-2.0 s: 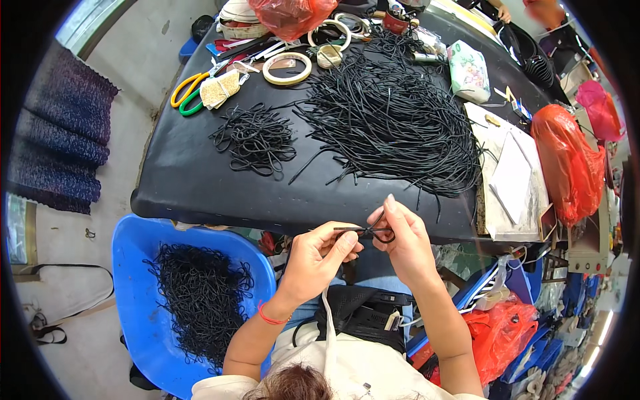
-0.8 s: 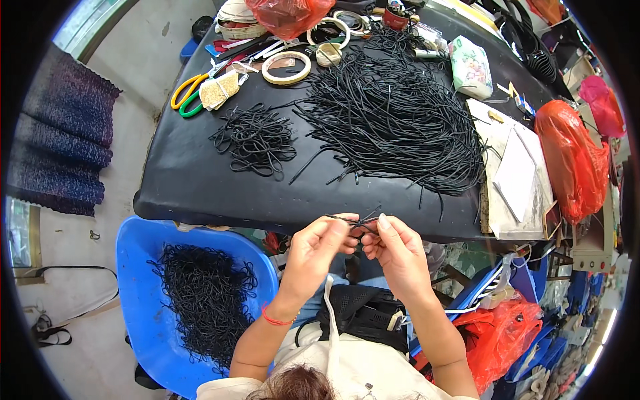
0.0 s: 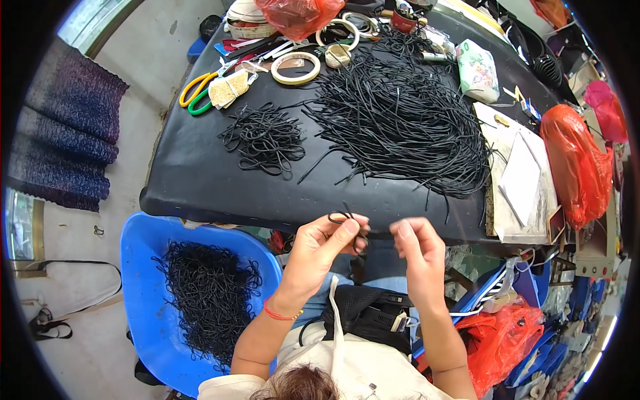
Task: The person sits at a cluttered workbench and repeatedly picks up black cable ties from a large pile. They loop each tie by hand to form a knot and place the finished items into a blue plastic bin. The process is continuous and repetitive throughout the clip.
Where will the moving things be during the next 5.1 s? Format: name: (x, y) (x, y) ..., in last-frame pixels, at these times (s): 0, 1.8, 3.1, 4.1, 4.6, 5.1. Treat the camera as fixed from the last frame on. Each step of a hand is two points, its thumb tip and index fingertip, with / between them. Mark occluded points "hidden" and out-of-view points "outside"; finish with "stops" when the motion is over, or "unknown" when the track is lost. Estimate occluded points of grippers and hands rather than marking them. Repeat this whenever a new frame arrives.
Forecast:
black cord: hidden hidden (413, 191) (359, 187) (362, 190) (358, 203)
left hand: (352, 223)/(363, 221) (350, 214)/(355, 208) (395, 196)/(400, 188) (350, 190)/(360, 186) (356, 197)/(362, 188) (352, 205)/(360, 204)
right hand: (394, 229)/(385, 229) (399, 211)/(374, 218) (429, 196)/(431, 183) (373, 202)/(368, 188) (374, 205)/(371, 193) (374, 211)/(373, 199)

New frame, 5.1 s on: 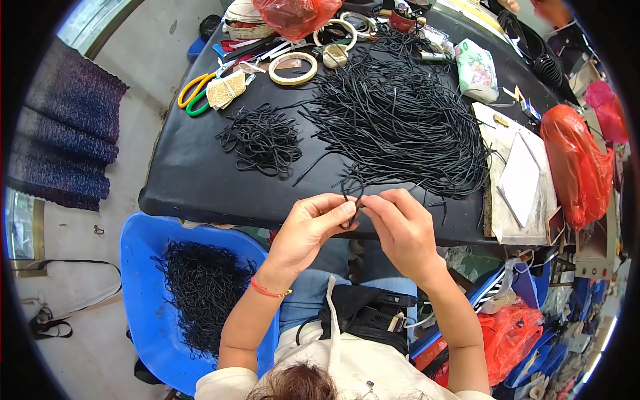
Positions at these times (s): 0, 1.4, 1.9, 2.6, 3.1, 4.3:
black cord: (356, 204) (359, 211) (362, 226) (370, 231) (372, 232) (366, 220)
left hand: (349, 206)/(358, 205) (351, 215)/(354, 204) (360, 236)/(361, 225) (366, 238)/(365, 237) (373, 241)/(371, 240) (360, 222)/(364, 223)
right hand: (372, 212)/(371, 201) (365, 221)/(366, 216) (363, 219)/(365, 213) (375, 205)/(376, 210) (375, 205)/(376, 220) (378, 232)/(370, 223)

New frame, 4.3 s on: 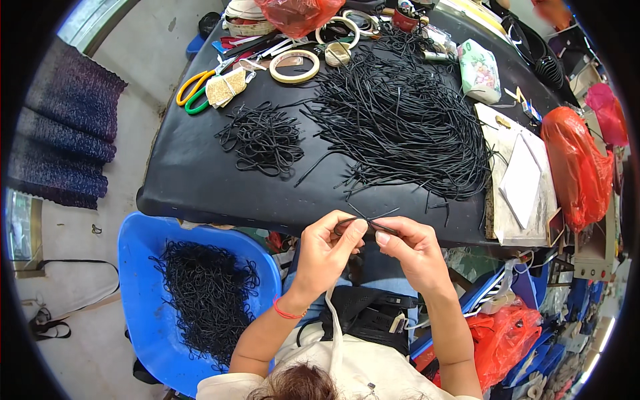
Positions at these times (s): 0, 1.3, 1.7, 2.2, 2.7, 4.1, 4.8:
black cord: hidden hidden hidden hidden hidden (385, 169) (352, 206)
left hand: (363, 224)/(366, 225) (364, 231)/(376, 233) (363, 220)/(371, 212) (366, 217)/(368, 219) (356, 208)/(358, 216) (350, 197)/(358, 194) (336, 190)/(343, 188)
right hand: (381, 233)/(372, 225) (377, 195)/(365, 214) (387, 222)/(381, 216) (387, 214)/(382, 219) (384, 225)/(377, 216) (415, 158)/(417, 149) (379, 203)/(379, 190)

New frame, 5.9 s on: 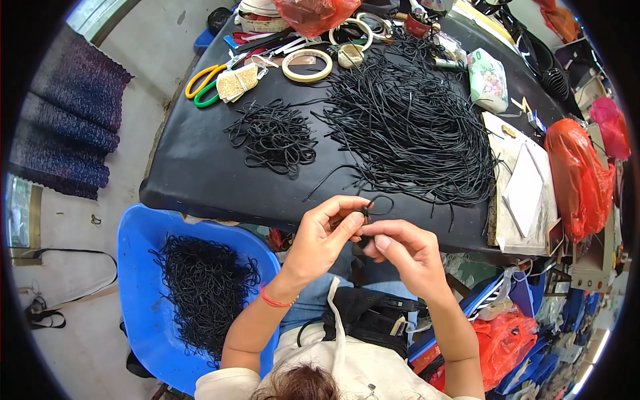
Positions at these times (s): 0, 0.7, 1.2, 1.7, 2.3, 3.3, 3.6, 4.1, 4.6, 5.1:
black cord: (366, 212) (366, 218) (382, 236) (378, 239) (373, 237) (387, 240) (368, 218) (371, 223) (367, 215) (373, 222)
left hand: (359, 216)/(366, 203) (365, 230)/(362, 218) (378, 248)/(376, 238) (372, 248)/(367, 247) (376, 245)/(376, 236) (378, 250)/(378, 241) (362, 225)/(366, 222) (353, 216)/(365, 220) (314, 201)/(360, 210) (362, 225)/(368, 216)
right hand: (379, 239)/(368, 225) (372, 214)/(380, 205) (386, 204)/(387, 209) (382, 216)/(383, 232) (380, 219)/(379, 229) (390, 210)/(396, 231) (400, 215)/(390, 211) (386, 229)/(381, 222) (408, 210)/(386, 211) (382, 219)/(376, 222)

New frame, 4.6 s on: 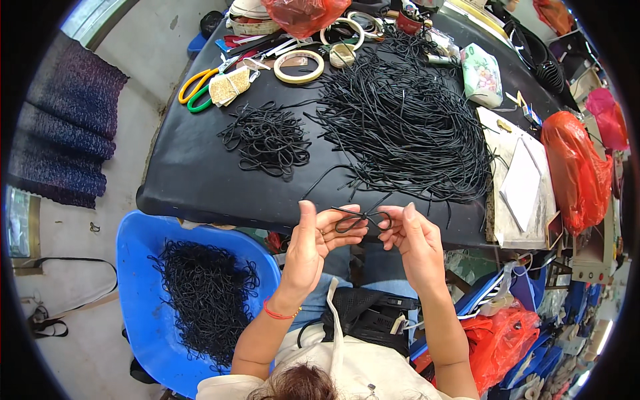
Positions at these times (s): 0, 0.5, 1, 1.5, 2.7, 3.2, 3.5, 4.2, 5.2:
black cord: (363, 215) (369, 222) (367, 231) (371, 221) hidden hidden hidden hidden hidden
black cord: hidden hidden hidden hidden hidden (405, 181) (367, 189) (371, 207) (373, 211)
left hand: (309, 203)/(356, 210) (358, 225)/(364, 216) (368, 235)/(377, 238) (354, 217)/(360, 207) (290, 142)/(289, 123) (366, 200)/(373, 189) (367, 195)/(377, 192) (364, 209)/(373, 210) (365, 222)/(375, 197)
right hand: (405, 209)/(382, 210) (378, 218)/(372, 222) (377, 212)/(365, 220) (391, 215)/(379, 215) (407, 189)/(410, 181) (431, 182)/(437, 170) (385, 199)/(382, 185) (383, 211)/(386, 200) (380, 219)/(377, 213)

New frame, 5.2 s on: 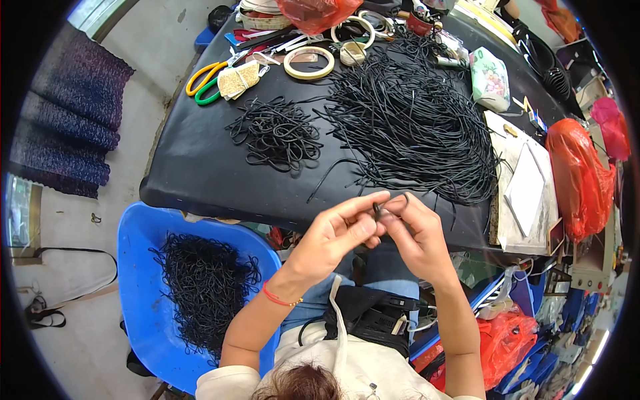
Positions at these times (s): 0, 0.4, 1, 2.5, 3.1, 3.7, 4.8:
black cord: (378, 210) (366, 208) (374, 208) (381, 229) (377, 212) (372, 209) (387, 230)
left hand: (370, 221)/(380, 196) (359, 215)/(365, 202) (366, 222)/(368, 210) (370, 244)/(374, 235) (377, 217)/(388, 220) (368, 214)/(380, 212) (383, 237)/(384, 227)
right hand: (385, 218)/(382, 212) (378, 236)/(369, 221) (370, 214)/(379, 217) (392, 199)/(394, 226) (390, 201)/(376, 203) (400, 190)/(381, 192) (392, 208)/(394, 207)

